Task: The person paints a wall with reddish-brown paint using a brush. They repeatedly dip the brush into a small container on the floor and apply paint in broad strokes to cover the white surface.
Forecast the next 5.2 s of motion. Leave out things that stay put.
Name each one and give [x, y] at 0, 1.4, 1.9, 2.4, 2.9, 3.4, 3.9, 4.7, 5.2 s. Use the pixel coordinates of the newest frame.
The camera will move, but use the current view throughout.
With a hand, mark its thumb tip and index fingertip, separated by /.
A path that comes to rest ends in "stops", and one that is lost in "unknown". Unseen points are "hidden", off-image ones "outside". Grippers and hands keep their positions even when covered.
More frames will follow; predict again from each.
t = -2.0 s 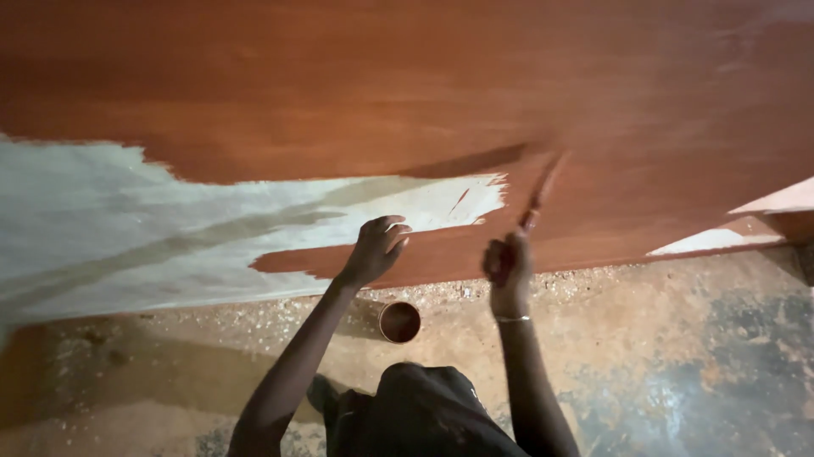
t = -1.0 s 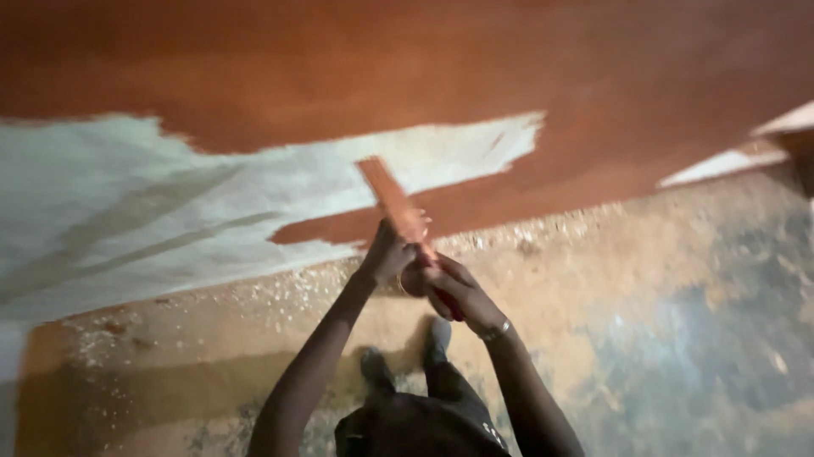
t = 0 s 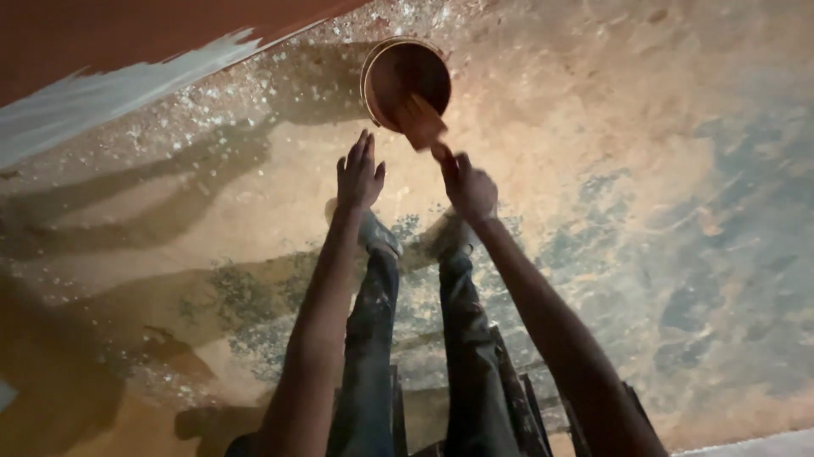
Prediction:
paintbrush with red handle: [429, 135] [448, 131] [495, 142] [546, 275] outside hidden hidden hidden hidden
left hand: [383, 166]/[370, 136] [398, 153]/[380, 113] [396, 169]/[379, 128] [350, 193]/[346, 183] outside outside outside outside outside
right hand: [447, 163]/[457, 162] [474, 157]/[460, 168] [508, 168]/[489, 178] [551, 349]/[524, 337] outside outside unknown

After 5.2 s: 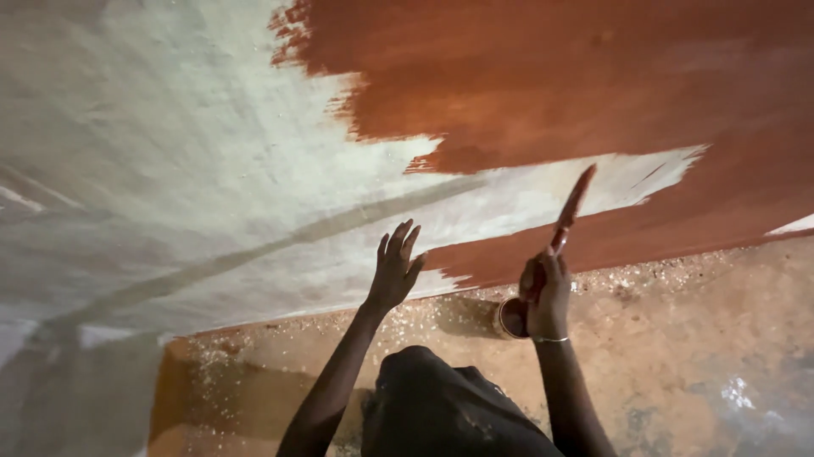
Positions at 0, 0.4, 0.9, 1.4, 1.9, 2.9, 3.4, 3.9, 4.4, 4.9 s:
paintbrush with red handle: [562, 232] [404, 236] [397, 233] [514, 227] [511, 224] [372, 225] [474, 212] [534, 214] [399, 225] [373, 237]
right hand: [538, 250]/[531, 265] [428, 272]/[424, 274] [430, 259]/[424, 264] [492, 249]/[487, 256] [495, 243]/[492, 251] [400, 261]/[401, 269] [467, 238]/[458, 255] [520, 236]/[517, 251] [422, 270]/[421, 265] [400, 274]/[400, 262]

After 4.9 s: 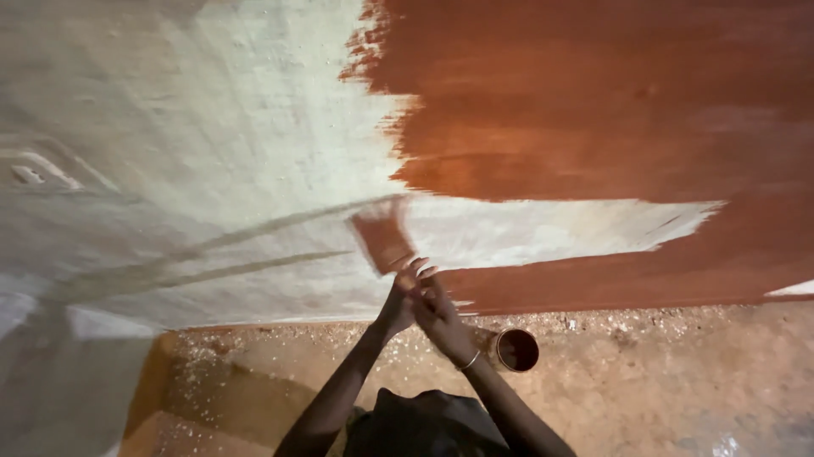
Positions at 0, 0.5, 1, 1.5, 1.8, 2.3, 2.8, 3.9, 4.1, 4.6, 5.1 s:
paintbrush with red handle: [396, 260] [489, 254] [552, 261] [488, 249] [480, 248] [565, 267] [502, 249] [367, 256] [466, 241] [408, 254] [513, 244]
left hand: [430, 288]/[426, 262] [442, 294]/[441, 272] [436, 286]/[435, 268] [431, 281]/[429, 262] [431, 284]/[430, 266] [439, 287]/[440, 271] [445, 286]/[446, 273] [428, 279]/[431, 263] [426, 289]/[429, 272] [450, 284]/[452, 270] [495, 290]/[495, 273]
right hand: [420, 300]/[421, 288] [482, 292]/[486, 277] [522, 290]/[530, 282] [480, 290]/[484, 286] [474, 286]/[480, 266] [541, 290]/[551, 281] [504, 289]/[507, 272] [401, 291]/[399, 274] [465, 277]/[474, 255] [445, 291]/[445, 273] [525, 289]/[522, 270]

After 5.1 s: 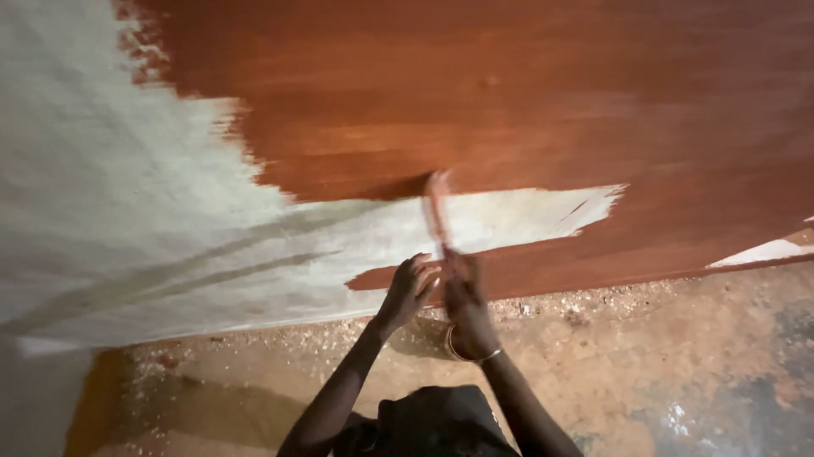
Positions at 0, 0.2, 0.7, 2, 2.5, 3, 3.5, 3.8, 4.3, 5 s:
paintbrush with red handle: [443, 236] [434, 244] [446, 245] [479, 231] [371, 244] [270, 262] [407, 232] [304, 232] [435, 234] [466, 229]
left hand: [434, 281]/[434, 264] [437, 283]/[439, 268] [446, 283]/[446, 268] [405, 267]/[402, 247] [363, 273]/[363, 259] [359, 276]/[361, 256] [352, 274]/[356, 259] [365, 265]/[371, 255] [430, 271]/[430, 253] [470, 271]/[474, 255]
right hand: [455, 280]/[453, 261] [463, 283]/[462, 260] [471, 282]/[469, 267] [470, 258]/[487, 243] [378, 286]/[382, 268] [299, 301]/[315, 264] [400, 271]/[418, 252] [334, 275]/[335, 248] [436, 275]/[443, 252] [471, 284]/[458, 264]

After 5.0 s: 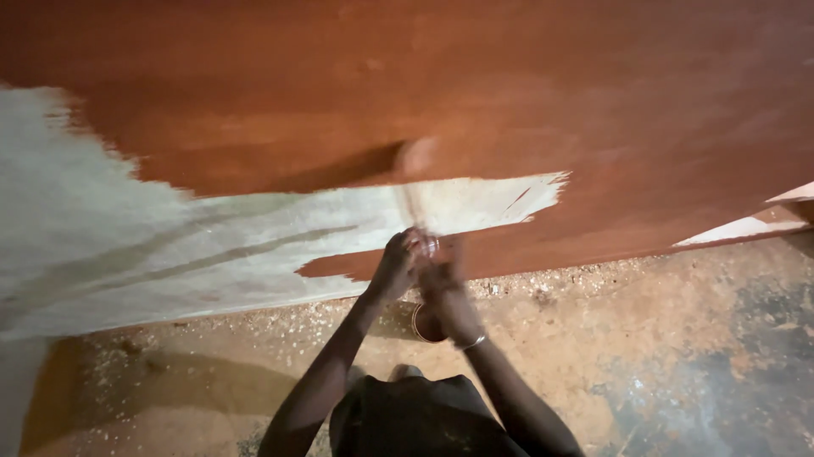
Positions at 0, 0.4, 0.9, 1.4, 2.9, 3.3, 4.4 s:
paintbrush with red handle: [420, 221] [550, 214] [417, 235] [587, 225] [449, 388] [418, 339] [426, 354]
left hand: [430, 262]/[434, 247] [426, 249]/[428, 235] [451, 265]/[459, 248] [492, 259]/[493, 245] [388, 396]/[381, 382] [390, 363]/[380, 349] [381, 352]/[377, 352]
right hand: [426, 276]/[411, 256] [538, 256]/[553, 239] [437, 285]/[442, 258] [584, 251]/[589, 246] [462, 410]/[464, 408] [417, 346]/[419, 342] [436, 370]/[437, 371]

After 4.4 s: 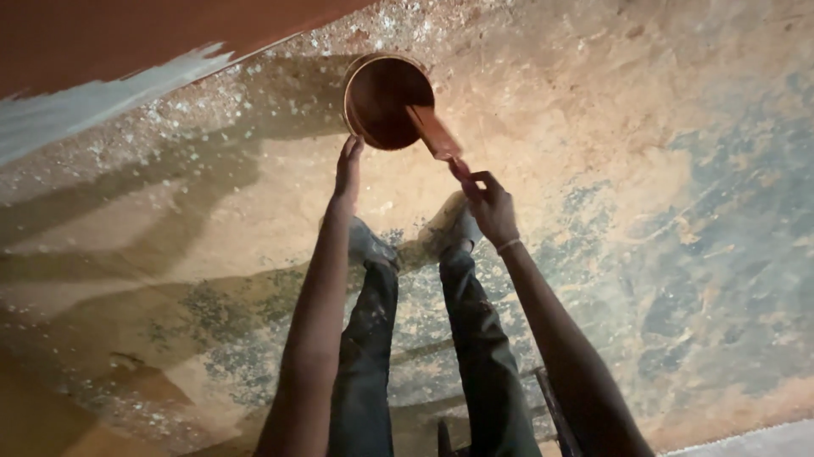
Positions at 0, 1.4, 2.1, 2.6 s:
left hand: [361, 142]/[358, 134] [627, 206]/[570, 52] [660, 216]/[640, 38] [665, 201]/[714, 18]

